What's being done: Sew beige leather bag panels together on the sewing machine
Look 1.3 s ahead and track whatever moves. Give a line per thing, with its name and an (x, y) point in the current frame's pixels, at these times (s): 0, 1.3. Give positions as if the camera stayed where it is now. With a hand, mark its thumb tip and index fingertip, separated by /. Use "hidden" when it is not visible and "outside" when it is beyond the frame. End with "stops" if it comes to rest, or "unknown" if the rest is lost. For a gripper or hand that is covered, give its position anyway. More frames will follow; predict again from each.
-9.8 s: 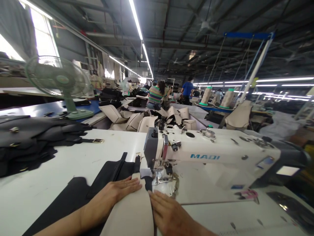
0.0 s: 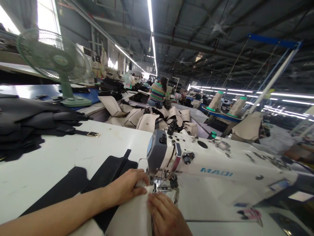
beige leather bag panel assembly: (132, 215) outside
left hand: (146, 190)/(148, 186) outside
right hand: (156, 211)/(147, 203) outside

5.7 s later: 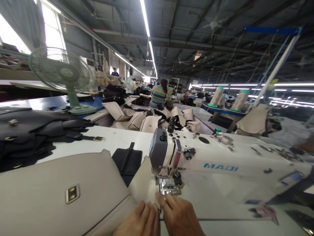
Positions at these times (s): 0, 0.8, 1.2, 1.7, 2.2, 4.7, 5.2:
beige leather bag panel assembly: (74, 193) (84, 175) (85, 180) (86, 180) (86, 178) outside outside
left hand: (152, 218)/(156, 210) (151, 197)/(155, 192) (151, 196)/(157, 185) (150, 192)/(154, 194) (152, 191)/(154, 194) outside unknown
right hand: (165, 204)/(157, 196) (172, 202)/(161, 194) (166, 201)/(157, 189) (167, 202)/(157, 188) (167, 203)/(157, 187) (170, 203)/(165, 187) (170, 205)/(163, 196)

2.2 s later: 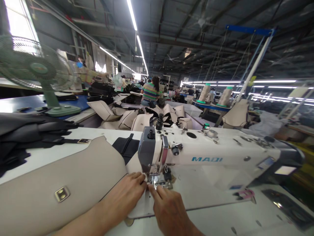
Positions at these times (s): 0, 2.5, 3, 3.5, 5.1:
beige leather bag panel assembly: (68, 186) outside outside outside (76, 212)
left hand: (143, 189)/(145, 193) outside unknown
right hand: (159, 199)/(149, 185) (161, 198)/(156, 184) (161, 201)/(154, 193) outside/(91, 195) (149, 214)/(139, 217)

